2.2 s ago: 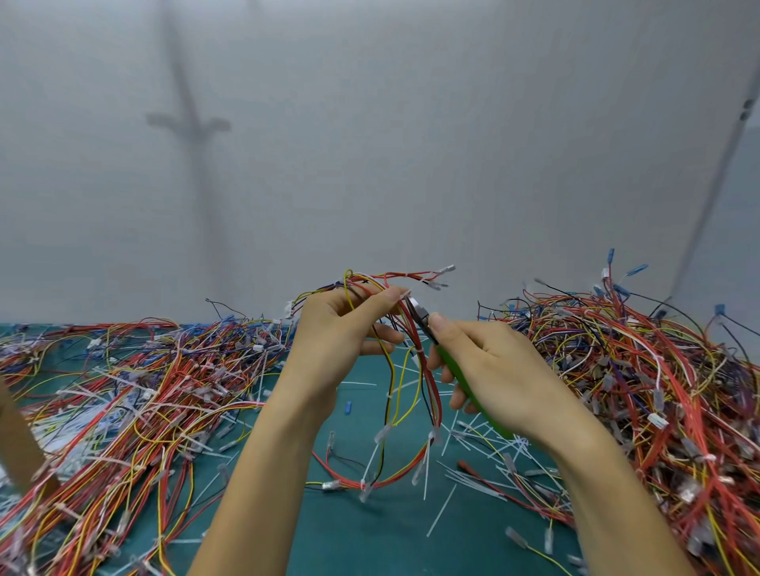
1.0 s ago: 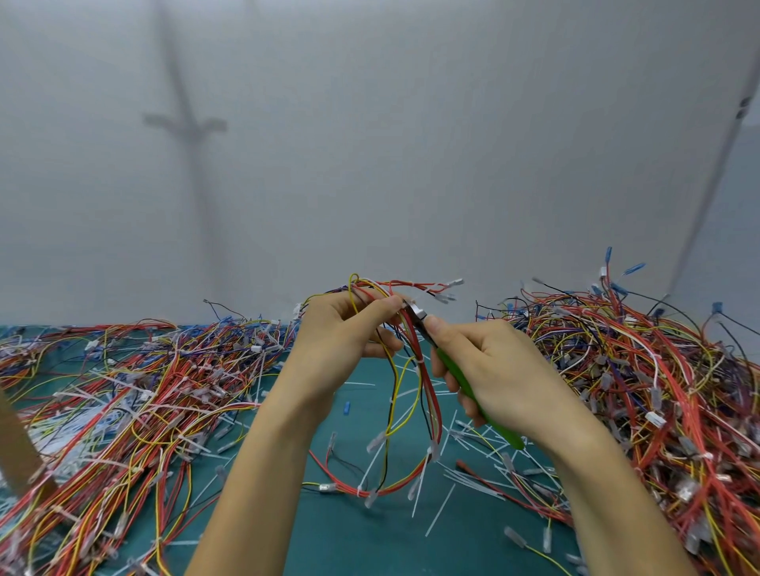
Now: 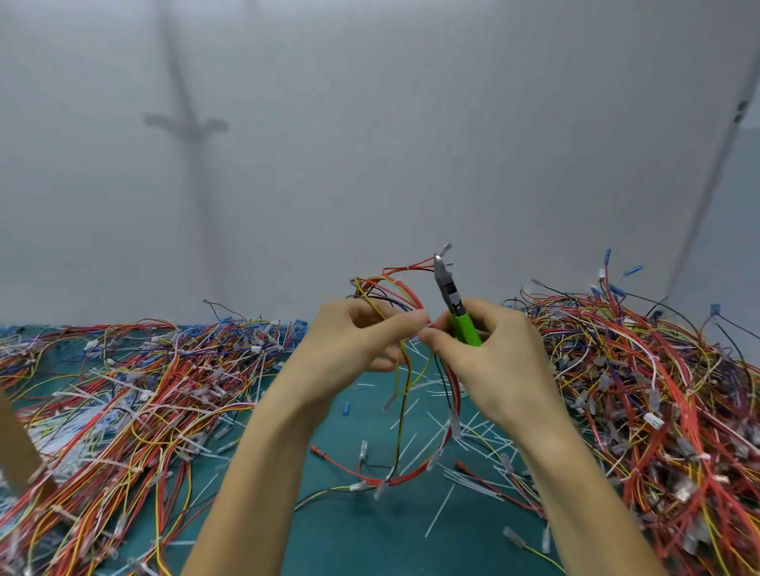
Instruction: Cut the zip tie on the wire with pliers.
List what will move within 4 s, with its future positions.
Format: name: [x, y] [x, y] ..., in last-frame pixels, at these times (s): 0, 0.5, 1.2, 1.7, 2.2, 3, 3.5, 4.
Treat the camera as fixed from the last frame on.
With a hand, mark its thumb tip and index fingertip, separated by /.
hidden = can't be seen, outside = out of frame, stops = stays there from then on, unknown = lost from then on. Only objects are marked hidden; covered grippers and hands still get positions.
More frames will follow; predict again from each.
multicolored wire harness: [423, 318] [407, 325] [403, 333] [404, 335] [408, 334] [407, 334] [404, 334] [413, 328]
green-handled cutting pliers: [468, 330] [456, 334] [444, 369] [446, 373] [449, 372] [449, 370] [446, 369] [459, 339]
left hand: [423, 314]/[413, 326] [404, 310]/[406, 324] [388, 296]/[400, 299] [394, 298]/[409, 297] [396, 299]/[413, 295] [396, 300]/[413, 296] [397, 302]/[414, 297] [391, 299]/[414, 294]
right hand: [419, 326]/[439, 338] [408, 319]/[410, 329] [426, 313]/[423, 375] [424, 312]/[421, 374] [426, 311]/[428, 378] [426, 311]/[428, 381] [423, 312]/[432, 384] [407, 327]/[417, 341]

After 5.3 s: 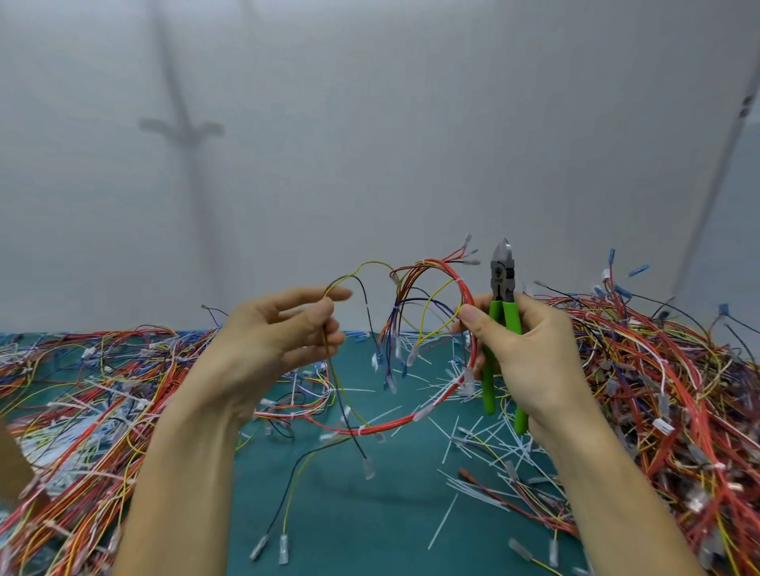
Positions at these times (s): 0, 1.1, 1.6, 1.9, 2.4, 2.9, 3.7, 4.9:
multicolored wire harness: [461, 306] [418, 344] [400, 347] [403, 348] [400, 350] [397, 339] [405, 338] [416, 316]
green-handled cutting pliers: [505, 318] [455, 347] [442, 364] [444, 365] [444, 369] [439, 356] [446, 352] [468, 332]
left hand: [333, 303]/[351, 300] [414, 311]/[428, 309] [392, 305]/[400, 301] [395, 304]/[404, 301] [396, 308]/[405, 301] [374, 296]/[381, 307] [377, 295]/[382, 305] [441, 315]/[453, 344]
right hand: [462, 305]/[461, 310] [420, 314]/[423, 355] [423, 316]/[418, 377] [423, 316]/[423, 381] [422, 319]/[433, 390] [397, 338]/[390, 369] [396, 366]/[412, 369] [430, 325]/[449, 316]

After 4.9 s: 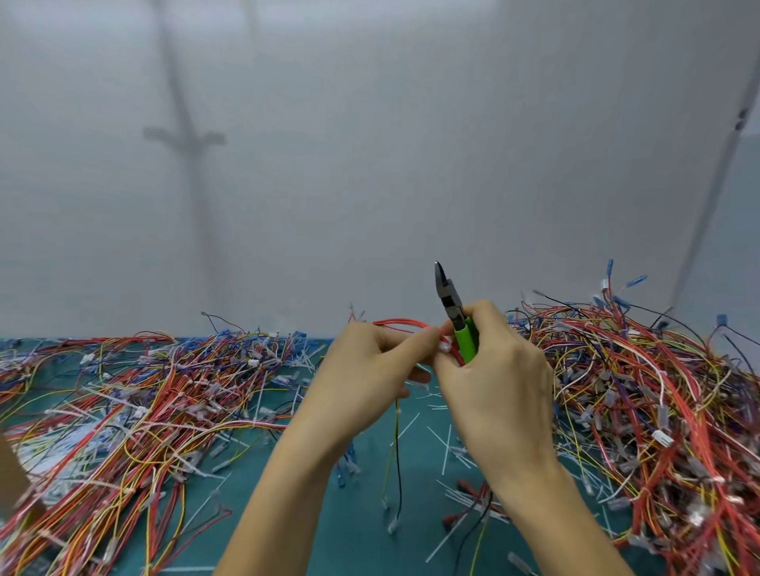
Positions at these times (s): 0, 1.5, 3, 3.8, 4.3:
multicolored wire harness: [416, 325] [407, 337] [415, 337] [385, 341] [412, 348]
green-handled cutting pliers: [467, 342] [443, 384] [444, 374] [440, 370] [464, 351]
left hand: [440, 325]/[452, 354] [407, 316]/[419, 304] [417, 319]/[430, 308] [367, 289]/[370, 277] [425, 318]/[436, 337]
right hand: [429, 335]/[448, 325] [430, 315]/[424, 387] [440, 312]/[424, 387] [390, 380]/[397, 386] [412, 339]/[419, 347]

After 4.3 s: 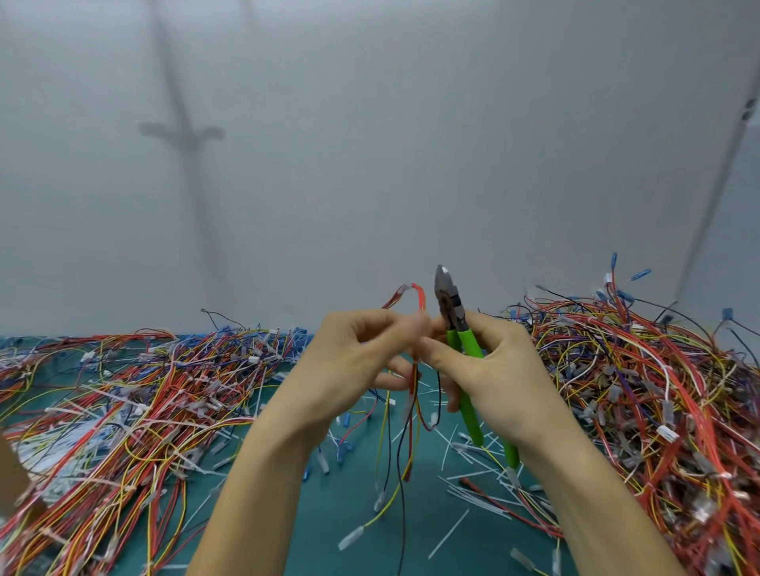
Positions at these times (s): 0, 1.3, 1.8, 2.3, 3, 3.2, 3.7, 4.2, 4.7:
multicolored wire harness: [413, 344] [404, 334] [393, 330] [408, 331] [413, 333] [412, 333] [411, 333] [393, 325] [393, 329]
green-handled cutting pliers: [465, 347] [474, 343] [451, 360] [454, 357] [453, 358] [453, 358] [458, 354] [473, 343] [454, 354]
left hand: [426, 313]/[438, 333] [412, 326]/[413, 304] [392, 311]/[386, 297] [408, 314]/[397, 301] [412, 315]/[401, 302] [411, 317]/[402, 301] [410, 314]/[399, 300] [387, 312]/[379, 282] [381, 295]/[394, 282]
right hand: [413, 335]/[420, 343] [415, 341]/[439, 339] [415, 336]/[448, 374] [427, 325]/[444, 367] [426, 316]/[443, 371] [426, 316]/[441, 373] [433, 310]/[442, 369] [426, 332]/[433, 349] [402, 355]/[416, 352]

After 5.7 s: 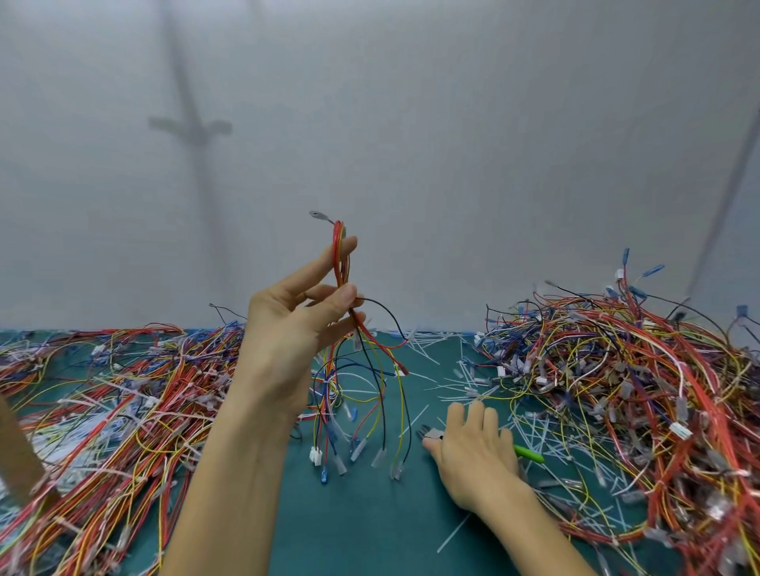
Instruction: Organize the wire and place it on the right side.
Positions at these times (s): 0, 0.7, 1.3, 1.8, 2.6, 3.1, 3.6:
multicolored wire harness: [349, 309] [412, 336] [451, 339] [410, 353] [446, 330] [500, 329] [502, 330]
green-handled cutting pliers: [475, 449] [478, 465] stops
left hand: [360, 290]/[361, 241] [398, 348]/[427, 325] [378, 280]/[412, 321] [395, 290]/[406, 279] [458, 338]/[447, 300] [427, 323]/[451, 327] [414, 306]/[417, 305]
right hand: [428, 432]/[452, 419] [484, 313]/[431, 334] [435, 351]/[406, 364] [411, 395]/[392, 394] [437, 306]/[439, 312] [515, 274]/[498, 275] [527, 271]/[514, 272]

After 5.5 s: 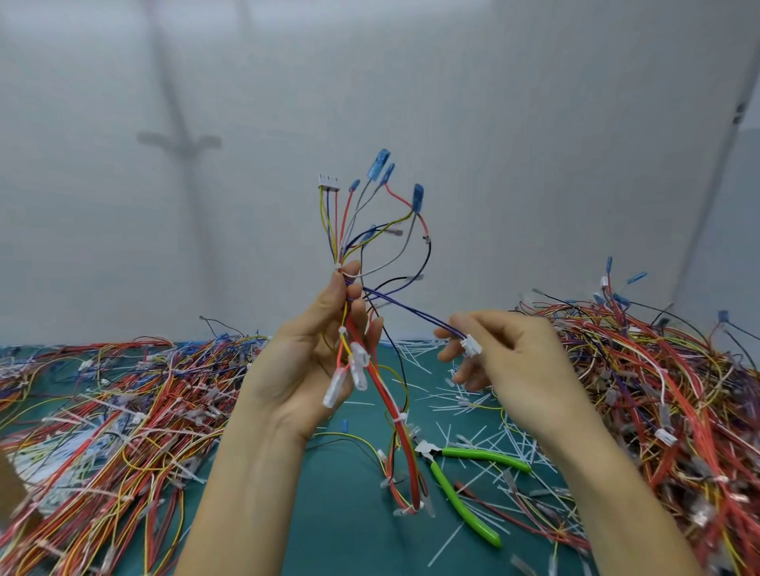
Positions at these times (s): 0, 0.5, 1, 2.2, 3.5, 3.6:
multicolored wire harness: [354, 333] [342, 337] [338, 335] [483, 288] [436, 312] [438, 314]
right hand: [454, 314]/[435, 335] [444, 328]/[424, 342] [440, 334]/[410, 313] [466, 293]/[451, 296] [488, 296]/[467, 280] [487, 299]/[462, 282]

